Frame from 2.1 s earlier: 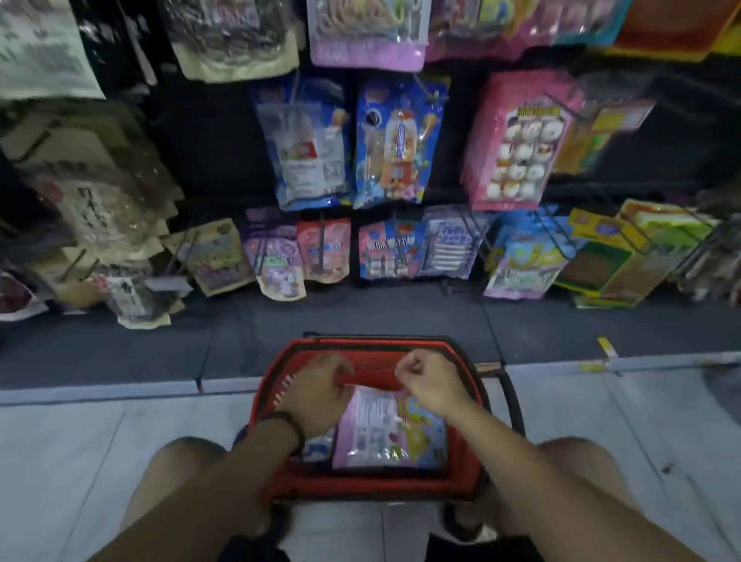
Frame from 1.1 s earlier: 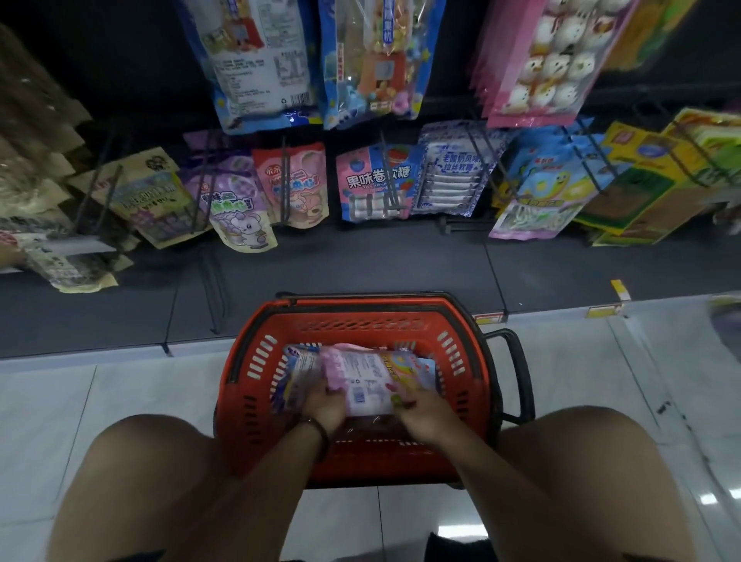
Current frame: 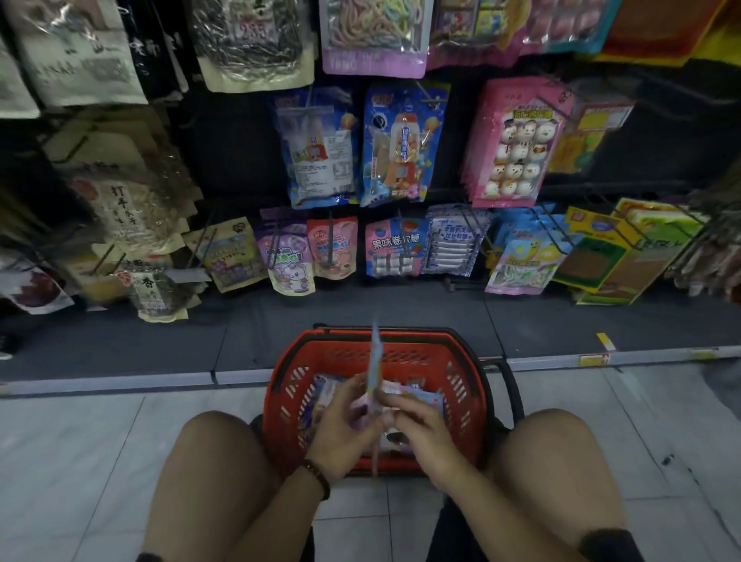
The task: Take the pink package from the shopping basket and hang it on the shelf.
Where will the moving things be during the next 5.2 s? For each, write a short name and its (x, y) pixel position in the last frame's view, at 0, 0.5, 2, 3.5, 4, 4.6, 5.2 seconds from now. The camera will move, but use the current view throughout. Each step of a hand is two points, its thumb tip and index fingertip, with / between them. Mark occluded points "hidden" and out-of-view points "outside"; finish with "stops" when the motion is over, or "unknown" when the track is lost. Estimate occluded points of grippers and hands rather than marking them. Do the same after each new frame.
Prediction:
blue and pink marshmallow bag: (375, 396) (388, 411) (393, 3) (378, 25) stops
blue and pink marshmallow bag: (405, 406) (405, 406) (405, 406) (405, 406) (405, 406) (394, 393) (386, 383)
left hand: (387, 415)/(375, 382) (361, 390)/(369, 389) outside (388, 175)/(398, 168) (360, 408)/(361, 400) (371, 410)/(343, 415) (368, 401)/(369, 395)
right hand: (386, 415)/(374, 401) (424, 368)/(421, 367) outside (421, 148)/(423, 148) (408, 396)/(406, 404) (388, 412)/(391, 422) (405, 417)/(405, 422)

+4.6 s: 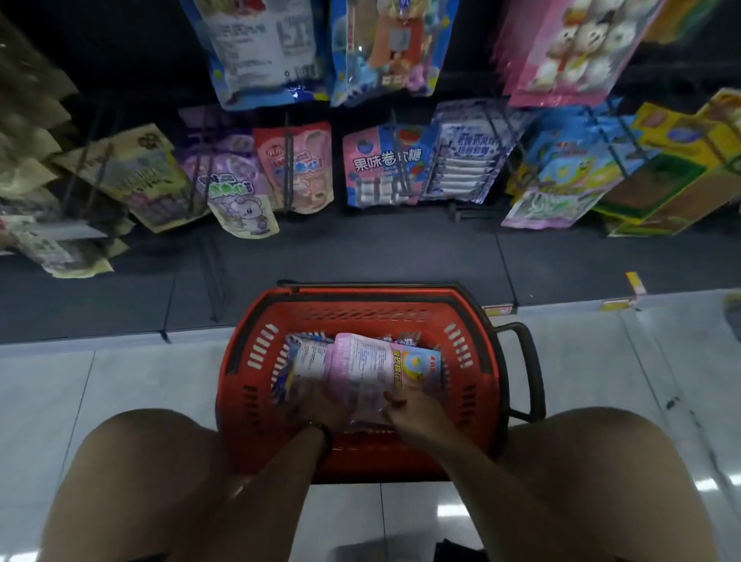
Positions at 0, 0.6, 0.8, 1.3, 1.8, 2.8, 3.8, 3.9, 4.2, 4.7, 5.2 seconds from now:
blue and pink marshmallow bag: (384, 378) (373, 374) (375, 376) (390, 396) (375, 401) (375, 371) hidden hidden hidden hidden hidden
left hand: (356, 386)/(324, 385) (351, 388)/(352, 381) (365, 414)/(362, 389) (318, 413)/(305, 380) (363, 460)/(331, 394) (314, 295)/(322, 268) unknown
right hand: (377, 402)/(381, 405) (399, 407)/(398, 408) (402, 383)/(391, 410) (424, 387)/(413, 374) (403, 396)/(393, 378) (473, 263)/(453, 238) unknown

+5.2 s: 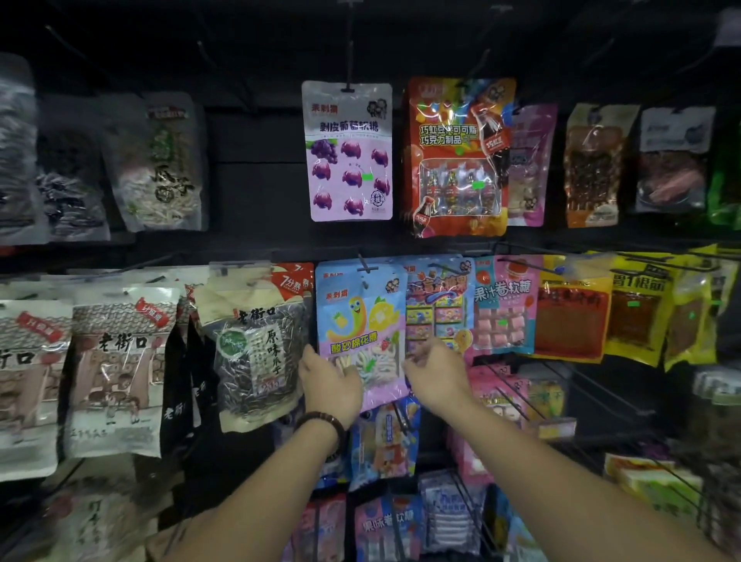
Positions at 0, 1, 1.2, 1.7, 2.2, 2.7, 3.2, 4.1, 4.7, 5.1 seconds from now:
blue and pink marshmallow bag: (361, 334) hidden hidden hidden (364, 268) stops
blue and pink marshmallow bag: hidden outside outside outside outside outside outside outside (384, 401) (376, 361)
left hand: (353, 369)/(316, 351) outside outside outside outside outside outside outside (350, 363)/(344, 360) (344, 329)/(338, 327)
right hand: (407, 360)/(416, 358) outside outside outside outside outside outside outside (426, 347)/(419, 359) (413, 309)/(417, 330)

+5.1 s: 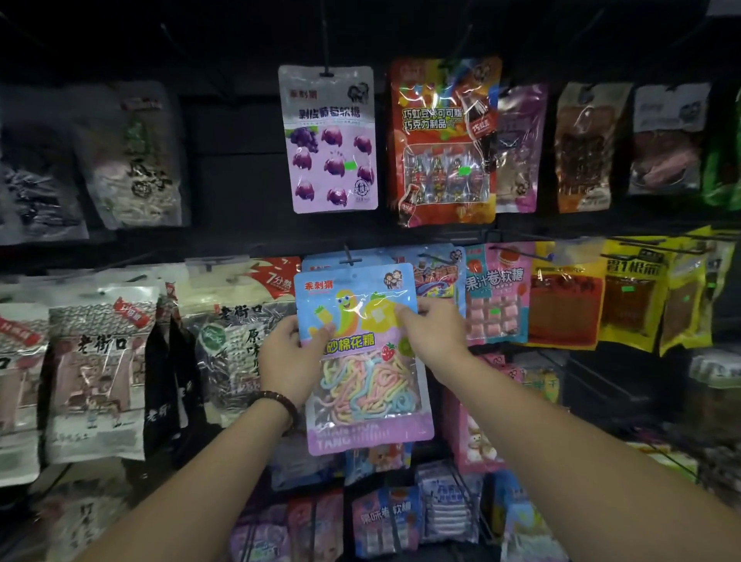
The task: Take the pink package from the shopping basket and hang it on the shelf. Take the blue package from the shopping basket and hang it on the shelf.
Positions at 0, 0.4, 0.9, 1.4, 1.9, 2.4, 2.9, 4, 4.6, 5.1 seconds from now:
blue and pink marshmallow bag: (364, 357) (364, 354) (367, 364) (357, 342) (356, 336) (352, 416) stops
left hand: (330, 325)/(323, 323) (331, 320)/(324, 321) (330, 324)/(322, 329) (328, 314)/(319, 319) (344, 376)/(309, 363) outside outside outside outside outside
right hand: (400, 302)/(406, 323) (400, 300)/(408, 324) (402, 302)/(401, 322) (395, 297)/(403, 316) (402, 363)/(418, 357) outside outside outside outside outside

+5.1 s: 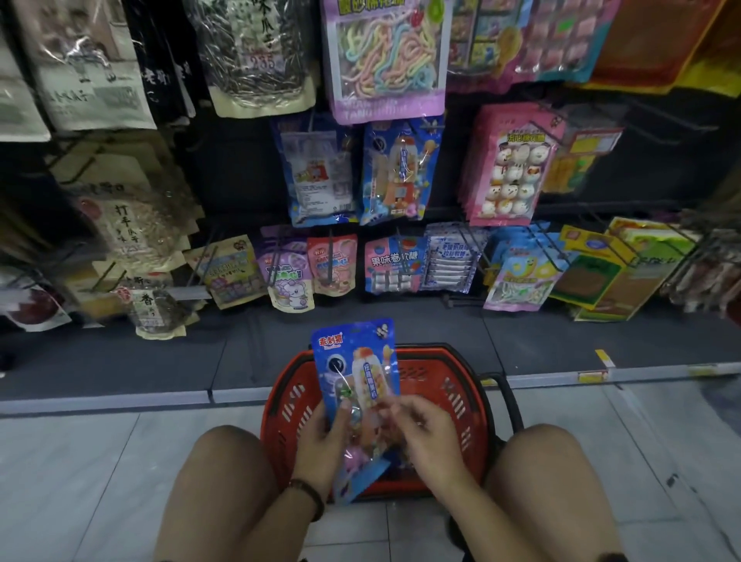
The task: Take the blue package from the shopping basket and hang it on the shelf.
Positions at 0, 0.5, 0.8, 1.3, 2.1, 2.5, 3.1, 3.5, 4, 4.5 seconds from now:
blue candy machine toy bag: (360, 406) (381, 376) (399, 296) (422, 213) (411, 183) stops
blue candy machine toy bag: hidden hidden (358, 416) (358, 416) (358, 416) (358, 416) (358, 416) (356, 416) (358, 409) (365, 392)
left hand: (351, 407)/(358, 399) (351, 367)/(364, 361) (370, 279)/(375, 270) (392, 215)/(387, 210) (388, 188)/(380, 189) (368, 208)/(361, 208) (340, 394)/(346, 392) (339, 420)/(329, 424) (337, 410)/(334, 402) (338, 396)/(333, 377)
right hand: (395, 407)/(385, 400) (424, 354)/(416, 358) (445, 280)/(435, 287) (466, 197)/(457, 207) (450, 173)/(454, 190) (448, 191)/(456, 190) (390, 408)/(391, 416) (375, 450)/(385, 446) (386, 420)/(378, 417) (414, 359)/(406, 353)

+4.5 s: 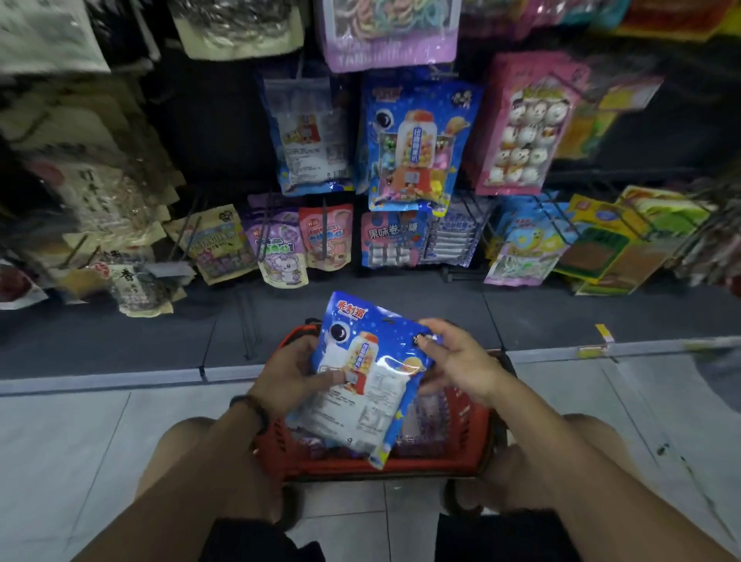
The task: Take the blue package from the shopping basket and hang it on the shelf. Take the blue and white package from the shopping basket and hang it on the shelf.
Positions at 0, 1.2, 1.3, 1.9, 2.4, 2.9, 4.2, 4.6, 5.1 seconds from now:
blue candy machine toy bag: (364, 377) (402, 355) (404, 342) (418, 216) (422, 193) (414, 172) (415, 191) stops
blue and white yogurt candy bag: (417, 423) (417, 423) (417, 423) hidden hidden hidden (360, 414) (355, 404) (362, 388)
left hand: (335, 381)/(329, 360) (377, 332)/(378, 314) (383, 322)/(385, 307) (404, 194)/(392, 180) (408, 170)/(398, 158) (399, 158)/(382, 149) (346, 390)/(343, 393) (345, 375)/(344, 376) (345, 385)/(339, 350)
right hand: (416, 341)/(408, 334) (449, 302)/(445, 301) (457, 298)/(450, 298) (472, 163)/(468, 180) (473, 142)/(474, 165) (464, 125)/(464, 151) (391, 422)/(396, 426) (376, 409)/(372, 413) (394, 375)/(381, 368)

